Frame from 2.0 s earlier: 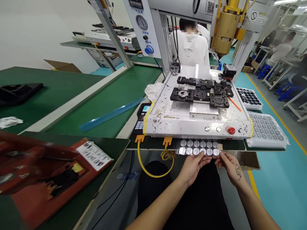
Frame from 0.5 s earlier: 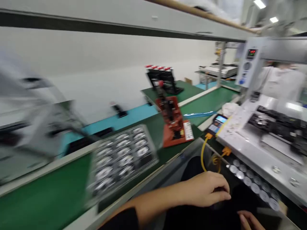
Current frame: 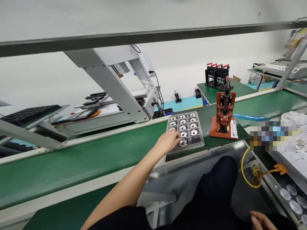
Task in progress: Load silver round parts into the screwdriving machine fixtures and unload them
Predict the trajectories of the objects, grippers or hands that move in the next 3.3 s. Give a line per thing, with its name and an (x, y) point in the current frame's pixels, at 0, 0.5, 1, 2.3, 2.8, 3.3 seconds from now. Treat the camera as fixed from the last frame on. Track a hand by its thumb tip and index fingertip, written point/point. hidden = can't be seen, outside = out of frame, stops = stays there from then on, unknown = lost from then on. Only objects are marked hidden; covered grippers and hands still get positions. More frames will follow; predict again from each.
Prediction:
silver round watch case: hidden (204, 142) (293, 179) outside outside outside
left hand: (185, 139)/(183, 142) (200, 142)/(203, 144) (287, 177)/(299, 183) outside outside outside

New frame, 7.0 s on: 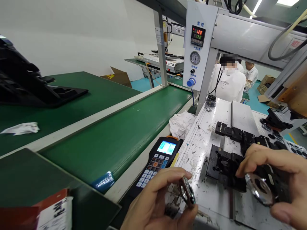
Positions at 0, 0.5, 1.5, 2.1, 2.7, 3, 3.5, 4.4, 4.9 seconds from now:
silver round watch case: hidden (189, 192) (189, 191) (190, 192) (190, 188) (193, 186) (197, 185) outside hidden
silver round watch case: (260, 188) (252, 176) (248, 163) (227, 165) (225, 164) (230, 167) (228, 165) (237, 170) (237, 170)
right hand: (265, 206)/(246, 180) (255, 187)/(245, 164) (251, 171)/(248, 158) (223, 174)/(220, 162) (225, 166)/(225, 163) (244, 161)/(235, 161) (226, 164)/(224, 160) outside unknown

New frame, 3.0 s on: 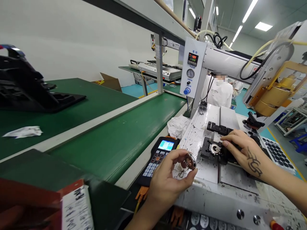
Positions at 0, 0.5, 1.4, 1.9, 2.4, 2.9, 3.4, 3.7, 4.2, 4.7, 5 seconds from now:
silver round watch case: (190, 161) (193, 161) (199, 182) outside outside outside outside outside outside outside outside
left hand: (192, 167)/(188, 154) (195, 167)/(190, 154) (204, 191)/(199, 170) outside outside outside outside outside outside outside outside
right hand: (223, 142)/(219, 145) (213, 149)/(212, 147) (290, 229)/(278, 217) outside outside outside outside outside outside outside outside

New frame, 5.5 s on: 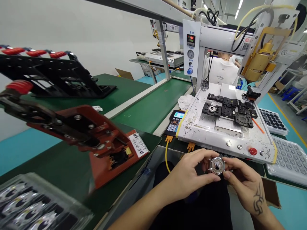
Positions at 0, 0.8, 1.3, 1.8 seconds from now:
silver round watch case: (217, 165) (216, 165) (208, 160) (202, 158)
left hand: (221, 180)/(219, 158) (219, 178)/(218, 160) (210, 171)/(209, 154) (205, 169)/(204, 152)
right hand: (224, 172)/(222, 160) (223, 171)/(220, 160) (215, 109)/(212, 109) (210, 108)/(210, 109)

